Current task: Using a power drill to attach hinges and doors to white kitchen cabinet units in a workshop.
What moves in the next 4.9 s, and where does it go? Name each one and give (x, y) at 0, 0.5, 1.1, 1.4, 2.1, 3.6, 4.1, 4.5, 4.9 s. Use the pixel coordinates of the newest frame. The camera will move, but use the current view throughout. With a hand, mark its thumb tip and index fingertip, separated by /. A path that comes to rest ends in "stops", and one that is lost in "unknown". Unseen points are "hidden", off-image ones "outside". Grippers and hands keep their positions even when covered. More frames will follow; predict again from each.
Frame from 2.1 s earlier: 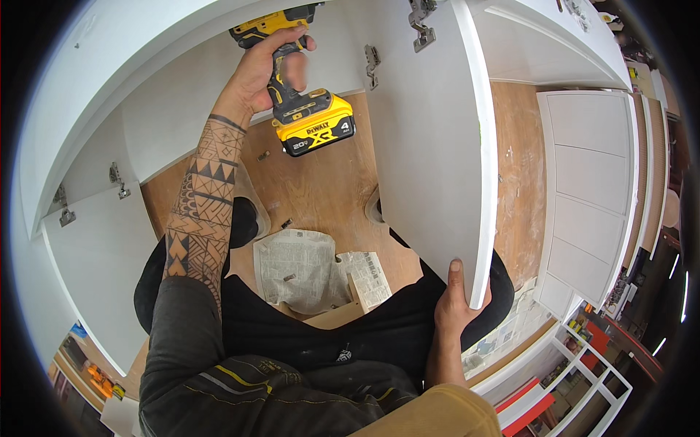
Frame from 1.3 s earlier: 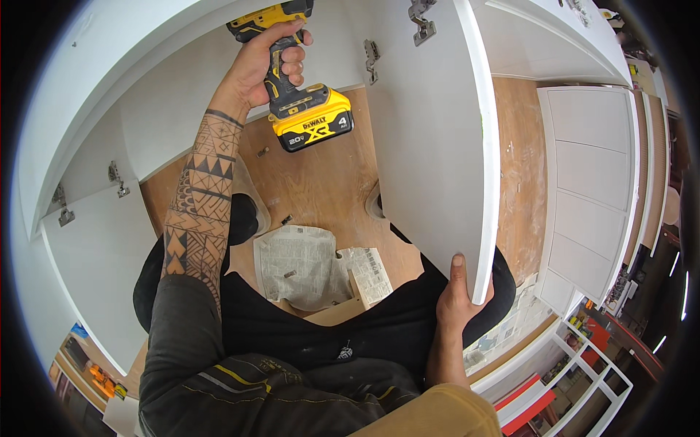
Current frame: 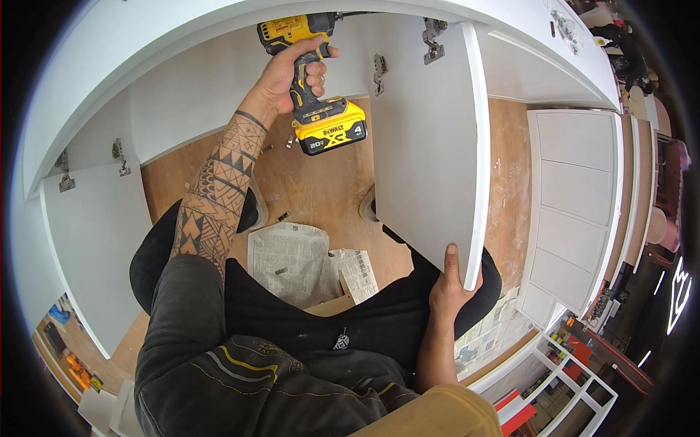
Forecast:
yellow and black cordless drill: (305, 80) (314, 79) (315, 80) (316, 78) (297, 116) (299, 112) (300, 111) (295, 114) (175, 160)
white cabinet door: (430, 147) (431, 146) (430, 149) (430, 147) (435, 157) (443, 168) (433, 161) (427, 151) (391, 138)
left hand: (323, 40)/(337, 54) (335, 42)/(345, 56) (341, 43)/(340, 57) (338, 40)/(345, 56) (310, 86)/(317, 99) (310, 80)/(314, 94) (309, 79)/(316, 93) (308, 82)/(315, 98) (205, 157)/(195, 156)
right hand: (453, 246)/(457, 242) (456, 241)/(460, 235) (453, 243)/(458, 237) (452, 242)/(456, 237) (450, 269)/(457, 261) (451, 285)/(462, 273) (447, 277)/(455, 267) (450, 248)/(454, 242) (330, 253)/(369, 198)

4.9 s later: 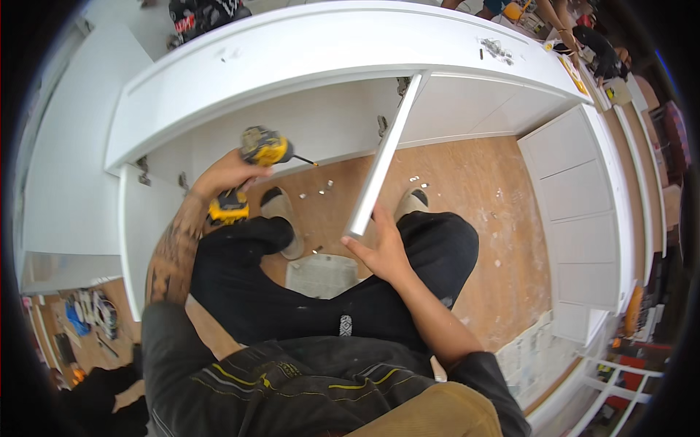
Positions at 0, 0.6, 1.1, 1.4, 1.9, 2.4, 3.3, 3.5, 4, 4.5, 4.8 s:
yellow and black cordless drill: (249, 172) (136, 297) (166, 307) (238, 299) (355, 284) (373, 271) (373, 271) (370, 271) (370, 271) (375, 265) (382, 253)
white cabinet door: (385, 158) (340, 122) stops
white cabinet door: (148, 224) (148, 224) (148, 224) (148, 224) (148, 224) (167, 239) (199, 165) (200, 166) (206, 163) stops
left hand: (270, 171)/(262, 172) (146, 290)/(135, 271) (178, 306)/(170, 295) (248, 288)/(208, 244) (290, 294)/(271, 236) (151, 291)/(132, 284) (248, 148)/(221, 122) (248, 144)/(221, 118) (248, 148)/(228, 125) (282, 244)/(270, 221) (289, 255)/(273, 231)
right hand: (351, 236)/(375, 196) (273, 157)/(295, 118) (263, 178)/(272, 158) (268, 262)/(236, 242) (369, 247)/(371, 251) (381, 237)/(389, 244) (385, 238)/(387, 245) (382, 239)/(384, 245) (381, 239)/(383, 244) (384, 235)/(384, 240) (404, 220)/(398, 224)

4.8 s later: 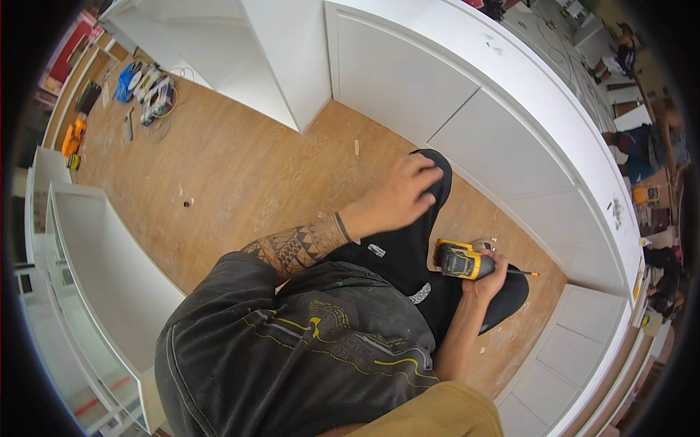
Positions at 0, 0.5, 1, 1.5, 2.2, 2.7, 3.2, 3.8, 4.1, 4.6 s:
yellow and black cordless drill: (464, 261) (502, 282) (509, 270) (483, 265) (462, 263) stops
left hand: (429, 200)/(438, 174) (470, 289)/(489, 269) (478, 287)/(501, 263) (449, 251)/(465, 235) (396, 171)/(388, 152) (396, 172)/(388, 153) (392, 167)/(383, 150) (392, 163)/(383, 146) stops
right hand: (499, 253)/(492, 252) (559, 261)/(542, 262) (468, 268)/(510, 240) (493, 260)/(502, 242) (480, 247)/(475, 246) stops

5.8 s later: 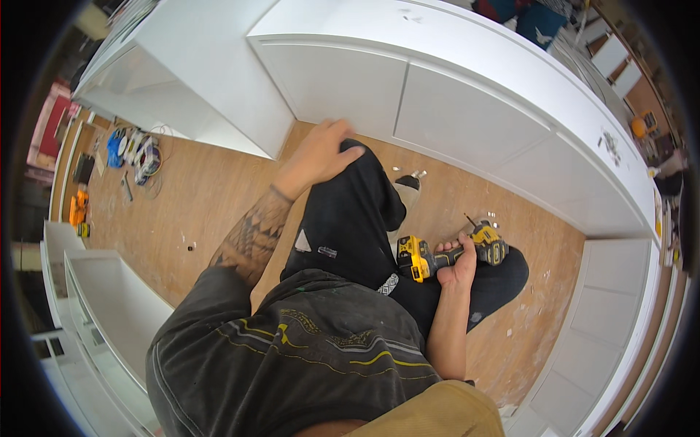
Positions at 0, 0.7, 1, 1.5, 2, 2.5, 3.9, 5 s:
left hand: (356, 152)/(348, 133) (415, 121)/(408, 86) (414, 106)/(405, 68) (404, 107)/(396, 73) (415, 105)/(412, 67) (416, 108)/(414, 72) (405, 95)/(406, 58) (401, 93)/(401, 57)

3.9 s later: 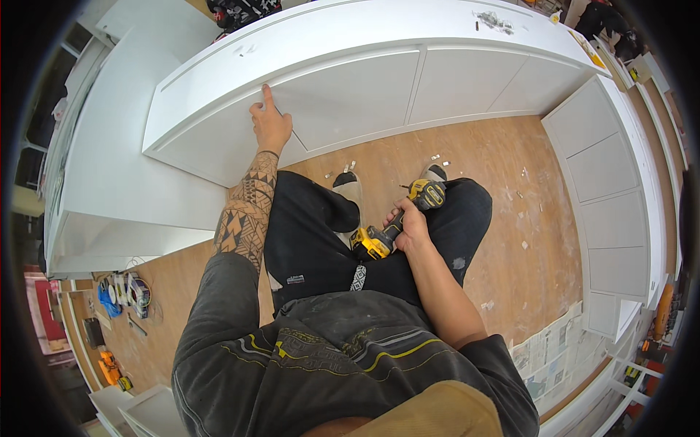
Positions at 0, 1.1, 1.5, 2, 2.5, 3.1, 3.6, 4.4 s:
yellow and black cordless drill: (396, 224) (397, 223) (400, 221) (394, 213) (368, 202) (353, 194) (343, 209) (327, 179)
white cabinet door: (350, 98) (350, 98) (350, 98) (350, 98) (350, 98) (360, 98) (392, 133) (419, 198)
left hand: (285, 115)/(265, 86) (282, 115)/(261, 87) (273, 114)/(257, 92) (375, 243)/(378, 217) (387, 196)/(386, 193) (362, 178)/(358, 183) (348, 195)/(344, 201) (331, 159)/(339, 162)
right hand: (396, 200)/(397, 205) (396, 201)/(398, 206) (399, 199)/(399, 204) (394, 191)/(389, 195) (368, 186)/(377, 181) (322, 100)/(316, 72) (369, 126)/(384, 128) (429, 194)/(439, 149)

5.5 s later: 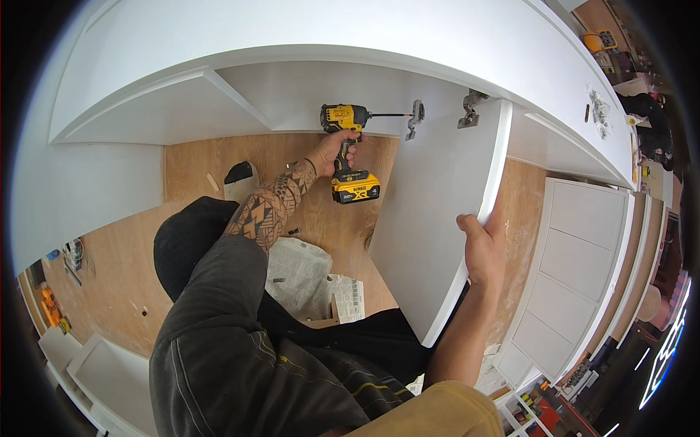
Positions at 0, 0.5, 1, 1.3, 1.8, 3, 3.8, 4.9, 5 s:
yellow and black cordless drill: (346, 152) (343, 146) (342, 144) (342, 144) (334, 137) (254, 129) (359, 152) (401, 172) (404, 178)
white cabinet door: (440, 213) (438, 213) (435, 213) (432, 210) (442, 184) (383, 96) (395, 97) stops
left hand: (358, 134)/(364, 140) (356, 128)/(359, 134) (355, 127)/(358, 133) (355, 124)/(360, 132) (348, 141)/(349, 136) (273, 140)/(271, 128) (378, 184)/(372, 119) (307, 77)/(304, 40) (305, 77)/(303, 40)
right hand: (467, 221)/(486, 184) (465, 223)/(485, 186) (462, 220)/(480, 183) (461, 214)/(477, 178) (439, 152)/(452, 143) (369, 90)/(408, 86) (327, 174)/(337, 151) (390, 150)/(395, 150) (397, 154)/(400, 148)

